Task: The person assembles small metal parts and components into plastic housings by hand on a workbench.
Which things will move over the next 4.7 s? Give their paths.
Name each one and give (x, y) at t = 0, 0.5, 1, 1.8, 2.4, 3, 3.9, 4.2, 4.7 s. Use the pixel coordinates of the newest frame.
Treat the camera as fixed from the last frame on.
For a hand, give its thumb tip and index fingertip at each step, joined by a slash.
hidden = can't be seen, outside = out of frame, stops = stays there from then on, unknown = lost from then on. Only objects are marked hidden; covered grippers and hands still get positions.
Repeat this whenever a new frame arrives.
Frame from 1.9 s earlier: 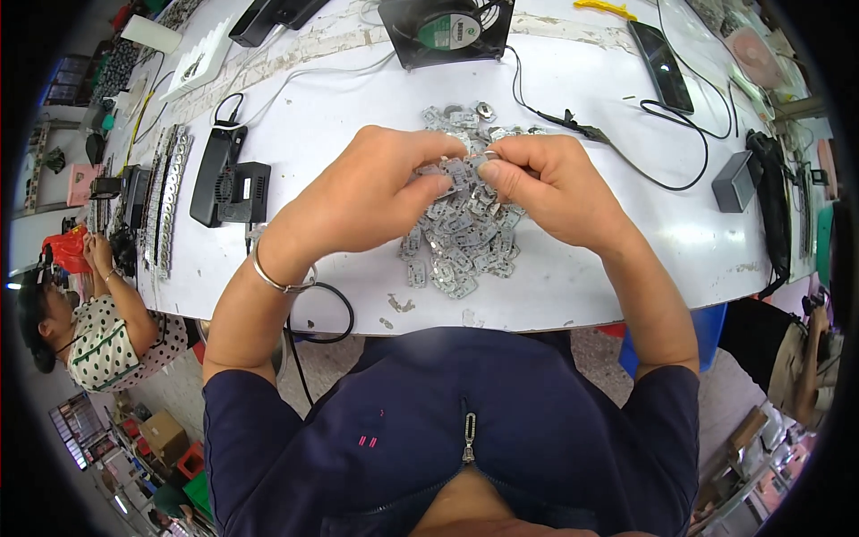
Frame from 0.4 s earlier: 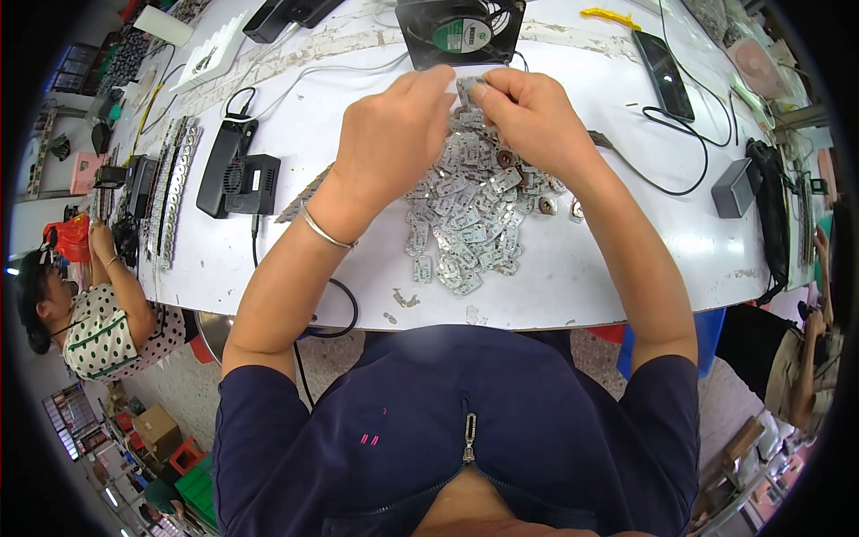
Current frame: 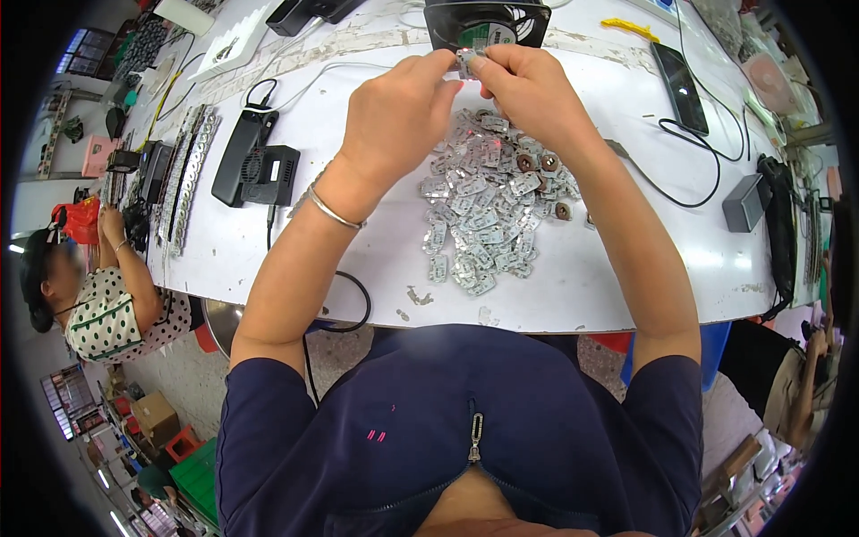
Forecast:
strip of small circuit boards: (324, 184) (320, 183) (488, 149) (373, 193) (332, 174) (332, 170) (330, 186) (389, 192) (435, 184)
small silver circuit board: (466, 62) (474, 80) hidden hidden hidden hidden hidden hidden hidden
small silver circuit board: hidden hidden (509, 140) (494, 132) (490, 107) (479, 69) hidden hidden hidden
small silver circuit board: hidden hidden hidden hidden hidden hidden (504, 148) (520, 126) (522, 112)
left hand: (455, 87)/(450, 65) (462, 100)/(458, 84) (500, 167)/(527, 107) (479, 143)/(477, 157) (469, 113)/(475, 98) (469, 93)/(462, 72) (514, 174)/(543, 109) (505, 146)/(499, 142) (500, 124)/(500, 114)
right hand: (477, 64)/(487, 91) (477, 73)/(484, 99) (515, 145)/(514, 167) (502, 130)/(505, 155) (498, 109)/(510, 137) (484, 70)/(493, 100) (520, 153)/(522, 169) (528, 128)/(532, 151) (524, 118)/(530, 142)

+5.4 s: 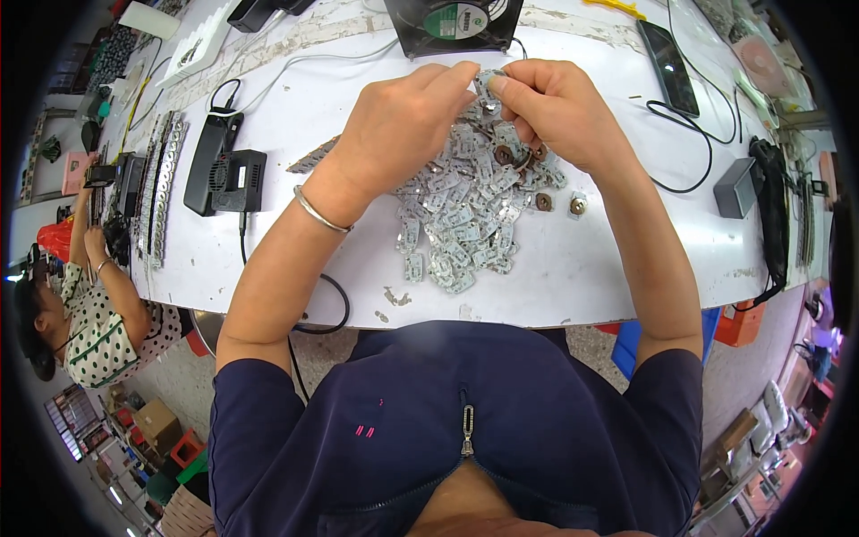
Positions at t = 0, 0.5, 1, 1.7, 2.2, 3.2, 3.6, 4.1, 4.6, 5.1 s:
strip of small circuit boards: (315, 157) (311, 158) (336, 157) (319, 192) hidden hidden hidden hidden hidden hidden
small silver circuit board: (487, 86) (475, 46) (512, 79) hidden hidden hidden hidden hidden hidden hidden
small silver circuit board: hidden hidden hidden (511, 158) (528, 151) (493, 93) (484, 90) (475, 58) (475, 56) (508, 144)
left hand: (466, 98)/(472, 72) (459, 66)/(456, 44) (492, 100)/(492, 79) (508, 186)/(543, 120) (506, 174)/(490, 173) (469, 117)/(478, 81) (462, 102)/(470, 74) (451, 74)/(453, 49) (460, 78)/(457, 51) (484, 148)/(498, 125)
right hand: (494, 86)/(508, 117) (485, 49)/(495, 75) (521, 78)/(522, 107) (509, 163)/(513, 181) (540, 146)/(548, 169) (507, 97)/(509, 125) (491, 90)/(497, 117) (480, 59)/(483, 81) (483, 56)/(480, 87) (520, 148)/(518, 159)

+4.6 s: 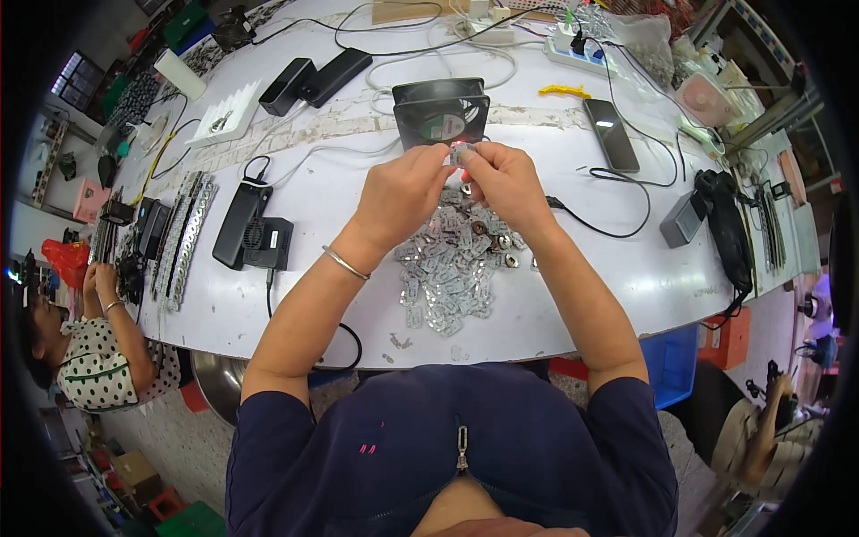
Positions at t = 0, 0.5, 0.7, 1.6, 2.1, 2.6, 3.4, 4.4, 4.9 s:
strip of small circuit boards: hidden hidden hidden (374, 261) (362, 256) (345, 213) (349, 212) (358, 234) (362, 246)
small silver circuit board: (458, 154) (484, 219) hidden hidden hidden hidden hidden hidden hidden
small silver circuit board: hidden hidden (485, 217) (471, 209) (473, 204) (469, 181) (459, 154) hidden hidden
small silver circuit board: hidden hidden hidden hidden hidden hidden hidden (465, 221) (466, 203)
left hand: (448, 171)/(446, 151) (466, 222)/(476, 204) (470, 242)/(496, 190) (465, 224)/(457, 234) (459, 214)/(462, 219) (451, 187)/(459, 169) (448, 171)/(446, 154) (473, 244)/(495, 195) (455, 215)/(445, 231)
right hand: (463, 154)/(462, 177) (493, 221)/(492, 230) (495, 223)/(488, 223) (476, 209)/(484, 226) (480, 195)/(482, 217) (473, 180)/(480, 202) (463, 152)/(462, 172) (474, 221)/(476, 232) (472, 199)/(477, 218)

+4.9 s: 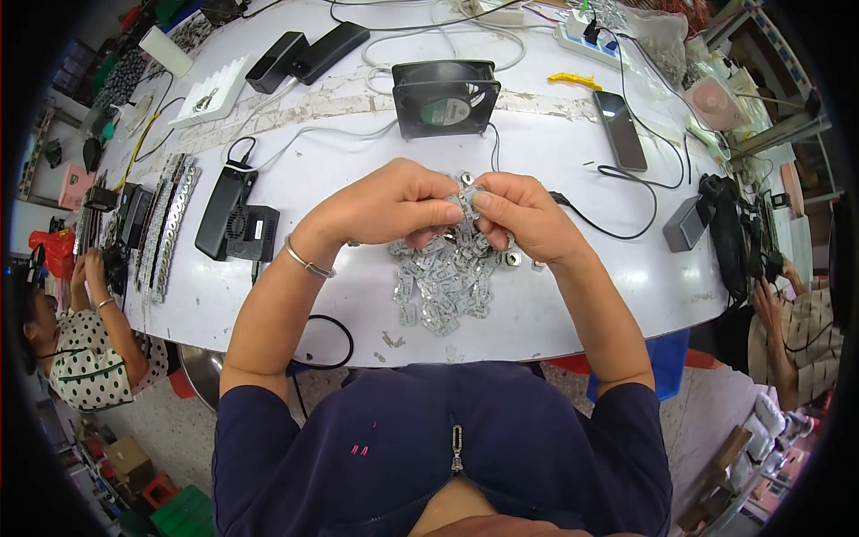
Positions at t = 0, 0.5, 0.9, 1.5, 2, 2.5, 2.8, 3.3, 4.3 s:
strip of small circuit boards: (354, 243) (336, 206) (341, 184) (341, 197) (341, 207) hidden hidden hidden hidden
small silver circuit board: (468, 200) (483, 159) (469, 150) (462, 125) (474, 187) hidden hidden hidden hidden
small silver circuit board: hidden hidden hidden hidden hidden (462, 206) (474, 172) (464, 194) (457, 166)
left hand: (455, 213)/(444, 228) (449, 166)/(459, 141) (446, 159)/(455, 140) (447, 144)/(444, 128) (463, 196)/(470, 173) (468, 237)/(503, 170) (472, 199)/(482, 147) (452, 209)/(436, 225) (431, 175)/(453, 152)
right hand: (475, 196)/(478, 215) (486, 161)/(485, 176) (473, 152)/(478, 172) (466, 126)/(467, 144) (482, 192)/(484, 204) (468, 209)/(463, 217) (481, 177)/(487, 194) (467, 194)/(464, 210) (463, 170)/(472, 192)

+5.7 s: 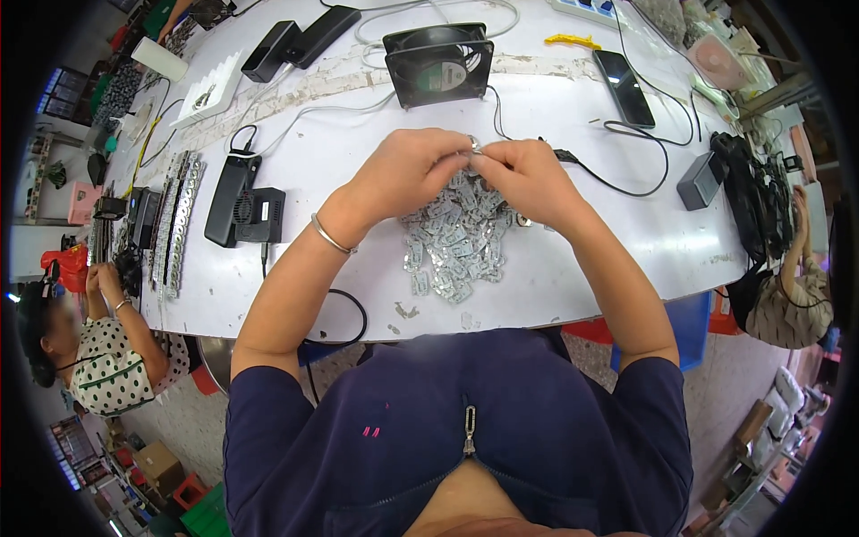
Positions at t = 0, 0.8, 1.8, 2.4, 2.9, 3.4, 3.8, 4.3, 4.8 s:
small silver circuit board: hidden (453, 170) (501, 165) (462, 136) (437, 102) (439, 115) (437, 98) (450, 126) hidden
left hand: (461, 164)/(466, 147) (464, 198)/(496, 117) (467, 182)/(474, 192) (445, 151)/(456, 125) (419, 112)/(428, 88) (420, 119)/(426, 104) (418, 111)/(414, 91) (436, 137)/(432, 120) (468, 204)/(493, 141)
right hand: (479, 158)/(490, 175) (459, 173)/(462, 188) (498, 155)/(503, 180) (471, 139)/(491, 157) (446, 103)/(465, 120) (446, 112)/(465, 132) (443, 99)/(450, 114) (461, 129)/(472, 152) (476, 181)/(485, 197)

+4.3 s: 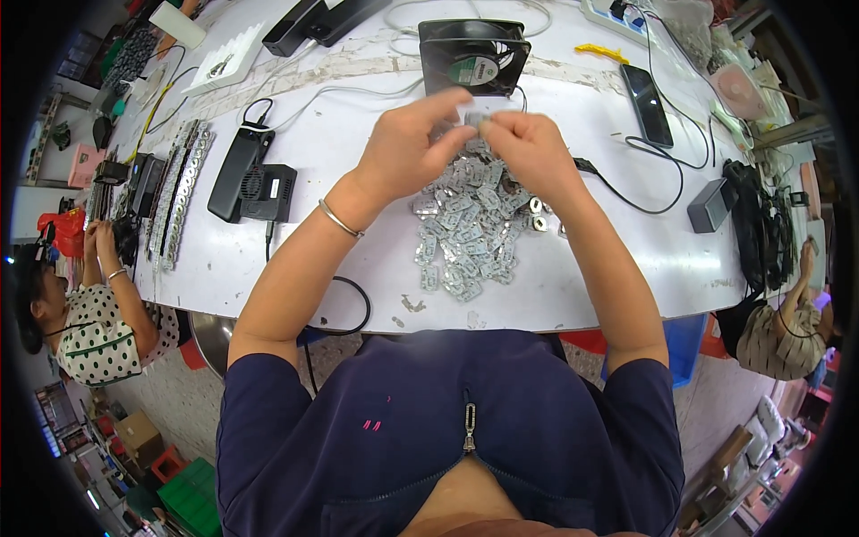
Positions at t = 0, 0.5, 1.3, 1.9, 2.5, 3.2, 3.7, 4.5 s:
small silver circuit board: hidden (486, 176) (482, 151) (482, 135) (465, 113) (511, 170) hidden hidden
small silver circuit board: hidden hidden hidden hidden hidden hidden (481, 178) (500, 125)
left hand: (462, 130)/(460, 113) (487, 202)/(519, 141) (475, 173)/(468, 166) (445, 137)/(460, 115) (445, 116)/(457, 100) (486, 195)/(502, 170) (491, 202)/(522, 149) (473, 136)/(477, 146)
right hand: (487, 126)/(495, 150) (498, 180)/(504, 197) (492, 157)/(508, 178) (484, 138)/(493, 159) (470, 113)/(479, 135) (521, 174)/(516, 172) (488, 185)/(498, 196) (503, 124)/(512, 147)

